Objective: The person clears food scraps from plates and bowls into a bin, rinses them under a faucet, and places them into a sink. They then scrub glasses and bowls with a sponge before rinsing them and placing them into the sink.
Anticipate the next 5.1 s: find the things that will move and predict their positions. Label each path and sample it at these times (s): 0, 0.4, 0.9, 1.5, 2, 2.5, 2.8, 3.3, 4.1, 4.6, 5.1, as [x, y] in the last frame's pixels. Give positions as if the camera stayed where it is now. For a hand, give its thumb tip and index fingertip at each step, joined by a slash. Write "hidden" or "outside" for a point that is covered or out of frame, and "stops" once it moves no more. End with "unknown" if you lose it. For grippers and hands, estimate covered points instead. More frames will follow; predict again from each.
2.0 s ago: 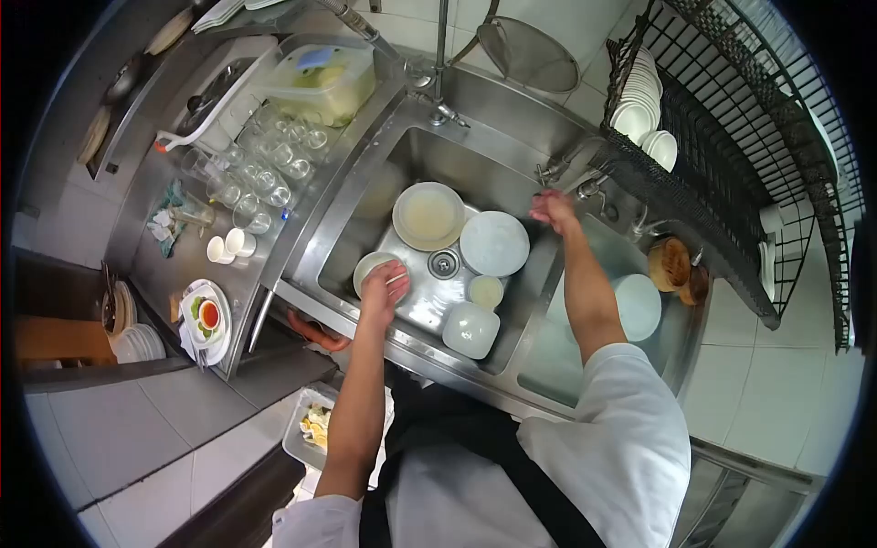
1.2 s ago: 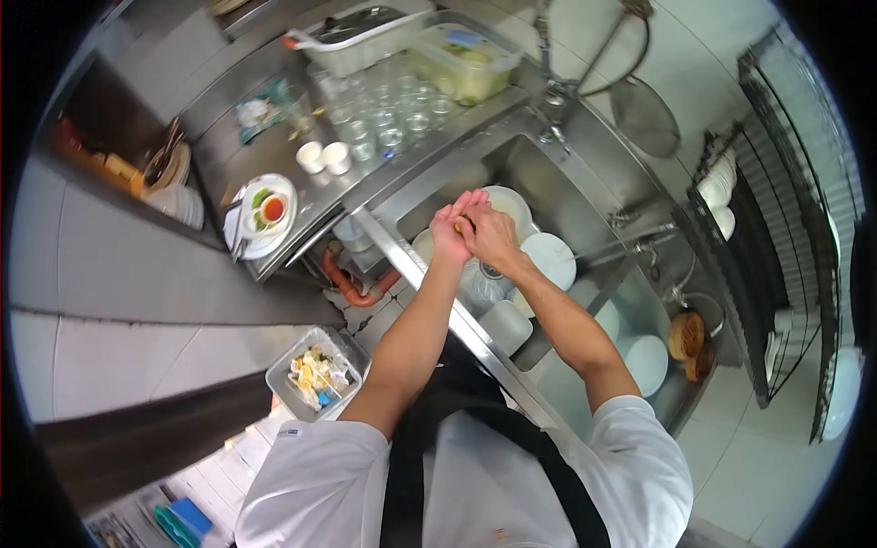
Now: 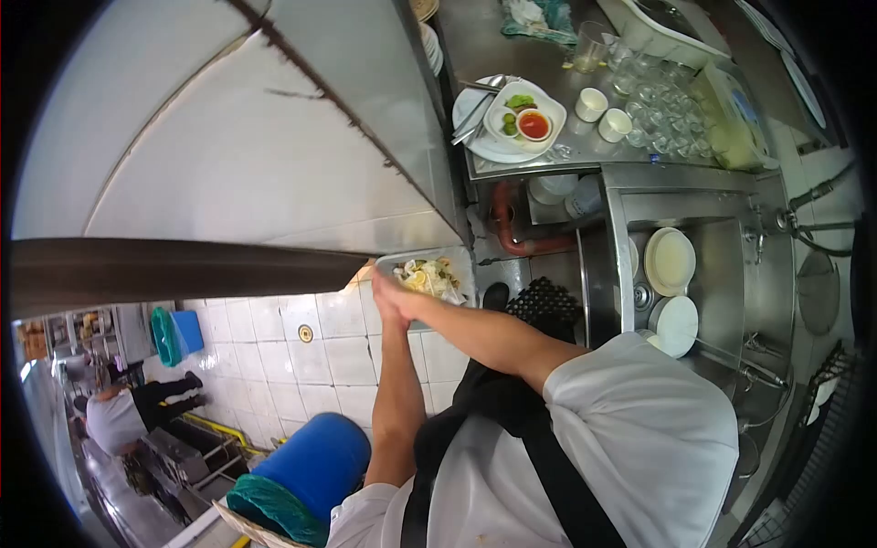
round white sauce bowl: [534, 125] [534, 125] [534, 125] [525, 129] [576, 112] [708, 310] [723, 344] [726, 343] [715, 345] [702, 349] [712, 344]
tiny white sauce dish: [508, 123] [508, 123] [508, 123] [507, 115] [530, 89] [689, 241] [709, 320] [707, 329] [704, 342] stops
left hand: [372, 271]/[388, 261] [356, 289]/[389, 277] [510, 211]/[513, 208] [504, 120]/[498, 100] [521, 94]/[514, 87] [699, 247]/[701, 237] [720, 317]/[720, 315] [721, 335]/[719, 336] [724, 341]/[721, 345] [726, 343]/[722, 345] [717, 340]/[710, 339]
right hand: [380, 269]/[369, 274] [385, 282]/[395, 266] [534, 155]/[534, 156] [535, 124]/[537, 116] [578, 114]/[583, 111] [713, 312]/[710, 303] [726, 346]/[729, 341] [724, 340]/[729, 335] [717, 345]/[718, 337] [711, 344]/[710, 346] [721, 339]/[715, 341]

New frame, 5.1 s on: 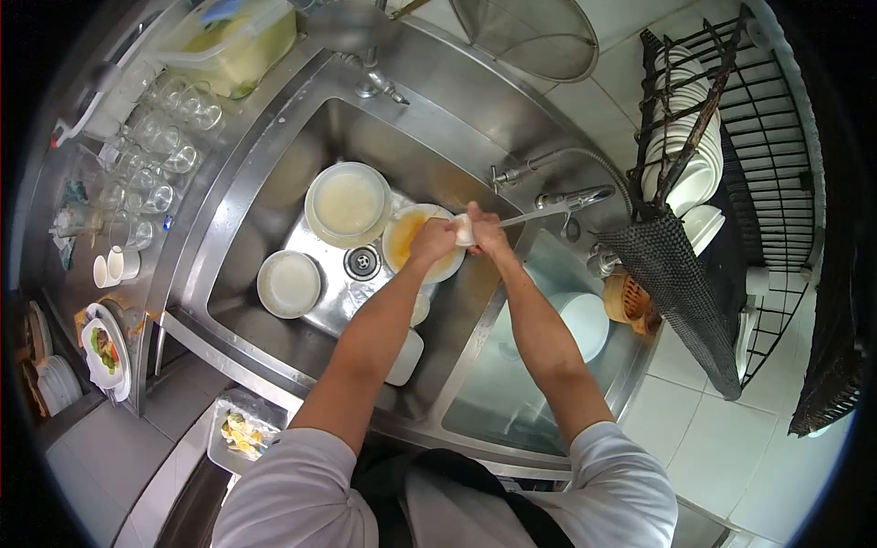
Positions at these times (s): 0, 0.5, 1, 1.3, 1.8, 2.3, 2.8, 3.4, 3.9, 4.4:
round white sauce bowl: [463, 230] [469, 222] [480, 225] [507, 220] [526, 236] [523, 252] [511, 253] [496, 254] [475, 230] [476, 234]
tiny white sauce dish: [449, 246] [452, 245] [454, 244] [474, 228] [488, 231] [490, 220] [477, 219] [483, 227] [465, 226] hidden
left hand: [454, 230]/[451, 233] [460, 231]/[452, 234] [456, 226]/[462, 231] [467, 210]/[483, 211] [483, 208]/[505, 217] [475, 200]/[500, 200] [462, 200]/[484, 199] [477, 205]/[492, 207] [465, 192]/[473, 206] [467, 224]/[462, 226]
right hand: [464, 217]/[465, 221] [469, 223]/[473, 223] [484, 223]/[481, 214] [504, 223]/[497, 207] [532, 229]/[524, 223] [524, 257]/[516, 225] [493, 258]/[495, 207] [499, 252]/[501, 212] [471, 235]/[474, 207] [474, 228]/[472, 213]

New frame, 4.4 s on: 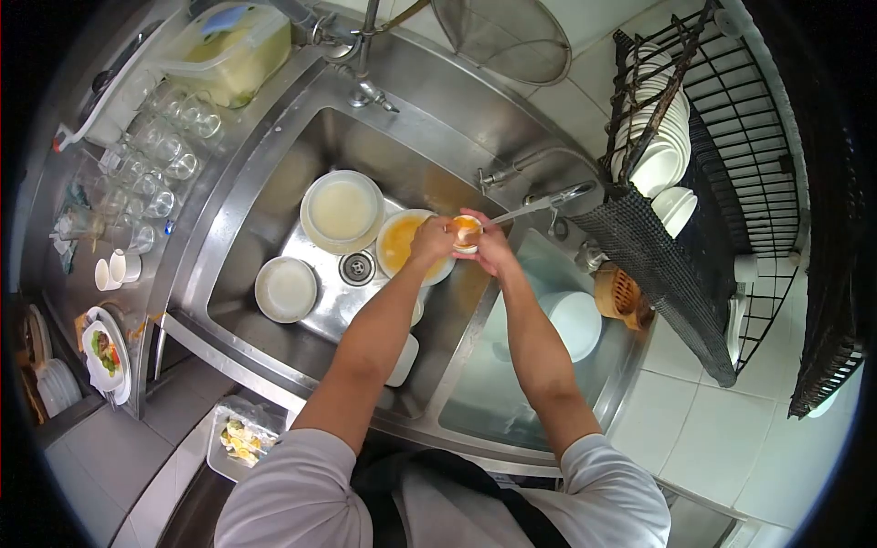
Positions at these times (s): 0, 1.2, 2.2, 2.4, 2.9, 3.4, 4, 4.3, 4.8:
round white sauce bowl: [466, 234] [461, 216] [471, 225] [470, 239] [492, 293] hidden hidden hidden hidden
tiny white sauce dish: hidden hidden [448, 246] [452, 228] [477, 232] [476, 228] [280, 125] [210, 36] hidden
left hand: [457, 226]/[452, 228] [452, 219]/[446, 219] [448, 219]/[458, 234] [442, 208]/[458, 215] [472, 208]/[485, 210] [468, 227]/[461, 230] [233, 265]/[231, 250] [115, 385]/[104, 385] [115, 382]/[107, 385]
right hand: [463, 228]/[461, 214] [466, 214]/[467, 222] [476, 221]/[483, 221] [474, 236]/[480, 230] [495, 284]/[492, 277] [482, 218]/[478, 210] [281, 117]/[284, 108] [210, 25]/[210, 15] [216, 31]/[222, 14]

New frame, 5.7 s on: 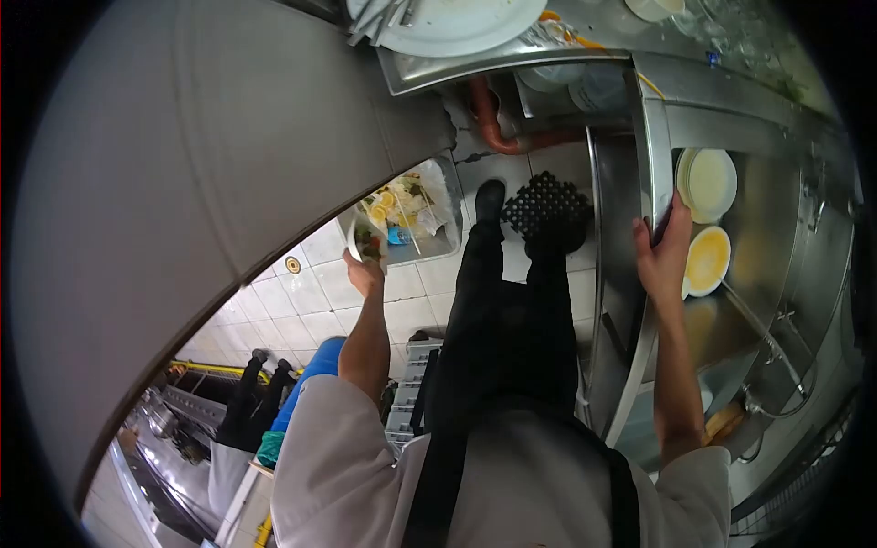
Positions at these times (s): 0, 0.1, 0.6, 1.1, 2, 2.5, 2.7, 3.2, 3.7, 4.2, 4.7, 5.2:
square white bowl: [366, 240] [363, 228] [368, 232] [373, 235] [354, 241] [415, 232] [438, 216] [490, 227] [716, 343] [747, 314] [712, 263] [644, 232]
bunch of metal cutlery: [375, 18] [375, 18] [375, 18] [375, 18] [375, 18] [375, 18] [375, 18] [375, 18] [375, 18] [375, 18] [375, 18] outside
clear plastic bottle with blue label: [397, 236] [397, 236] [397, 236] [397, 236] [463, 279] [549, 409] [573, 433] hidden hidden hidden hidden hidden
left hand: [366, 261]/[348, 249] [365, 247]/[347, 234] [367, 252]/[354, 237] [364, 255]/[355, 236] [361, 248]/[366, 241] [415, 238]/[429, 235] [439, 220]/[454, 218] [474, 253]/[479, 228] [678, 327]/[693, 293] [733, 289]/[742, 274] outside outside
right hand: [644, 224]/[672, 189] [646, 221]/[674, 187] [632, 237]/[653, 210] [425, 245]/[420, 227] [487, 329]/[506, 317] [538, 430]/[537, 423] [566, 451]/[566, 446] [576, 406]/[574, 402] [698, 409]/[702, 393] [729, 319]/[730, 309] [719, 265]/[723, 253] [650, 228]/[648, 214]

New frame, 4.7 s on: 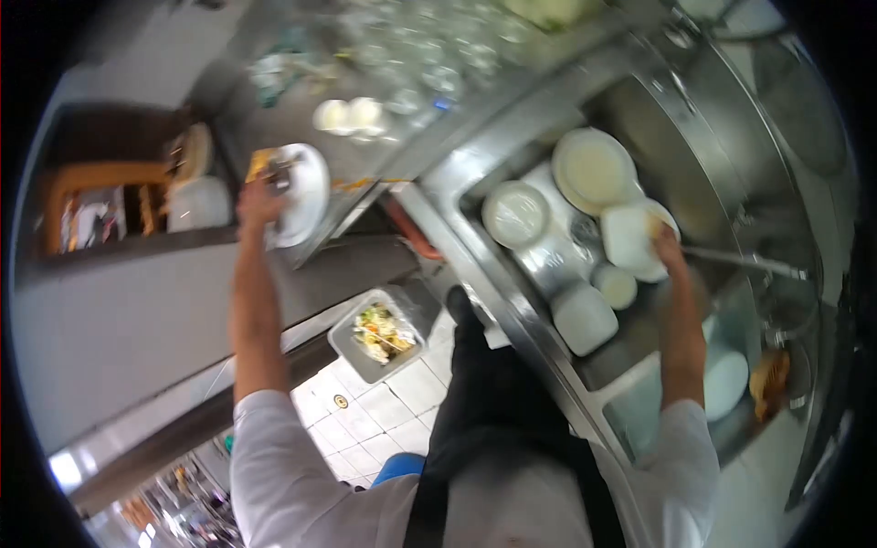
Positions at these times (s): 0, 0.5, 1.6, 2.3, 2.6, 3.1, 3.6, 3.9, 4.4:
square white bowl: [634, 238] [550, 260] stops
stack of round white plates: [295, 195] [295, 195] [285, 198] [297, 196] [306, 194] [304, 197] [348, 219] [559, 215] [627, 226]
bunch of metal cutlery: [278, 174] [276, 185] [250, 198] [272, 217] [289, 214] [253, 191] [266, 172] [258, 180] [295, 251]
left hand: [283, 200]/[261, 175] [283, 195]/[271, 180] [254, 216]/[240, 212] [274, 235]/[269, 231] [288, 242]/[281, 239] [260, 198]/[248, 207] [277, 187]/[274, 190] [273, 191]/[267, 180] [320, 243]/[320, 255]
right hand: [655, 233]/[654, 219] [567, 251]/[562, 240] [279, 178]/[273, 164] [303, 170]/[315, 154] [325, 167]/[333, 149] [318, 175]/[324, 161] [392, 218]/[396, 208] [586, 267]/[582, 254] [610, 235]/[609, 231]

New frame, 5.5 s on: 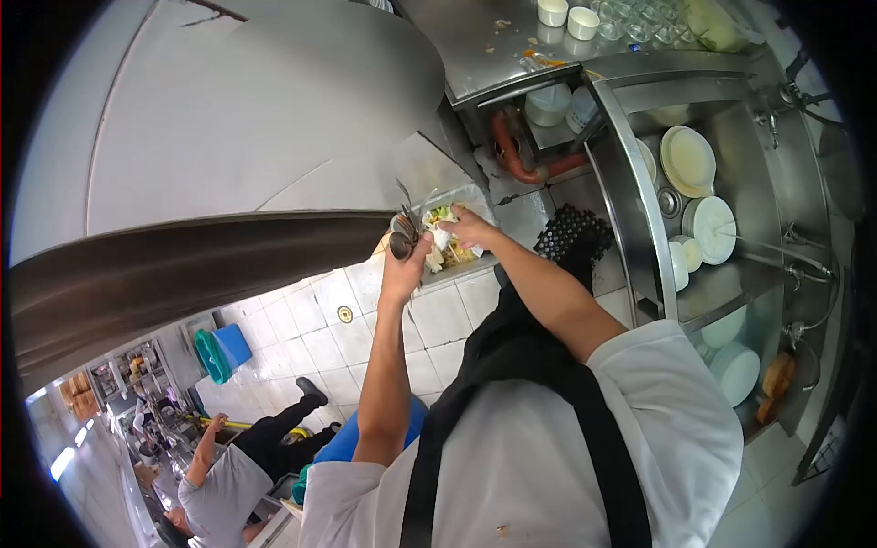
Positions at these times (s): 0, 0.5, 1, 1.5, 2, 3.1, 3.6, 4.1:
bunch of metal cutlery: [404, 236] [650, 196] [770, 253] [779, 253] [785, 244] [774, 244] [768, 251] [765, 240]
left hand: [429, 234]/[426, 249] [664, 215]/[656, 212] [769, 258]/[762, 250] [769, 255]/[768, 251] [770, 255]/[776, 237] [782, 252]/[777, 261] [777, 264]/[773, 273] [773, 247]/[772, 238]
right hand: [438, 220]/[448, 211] [683, 166]/[673, 162] [799, 258]/[794, 252] [804, 260]/[801, 245] [787, 236]/[788, 236] [785, 256]/[791, 250] [784, 251]/[785, 245] [792, 232]/[786, 222]

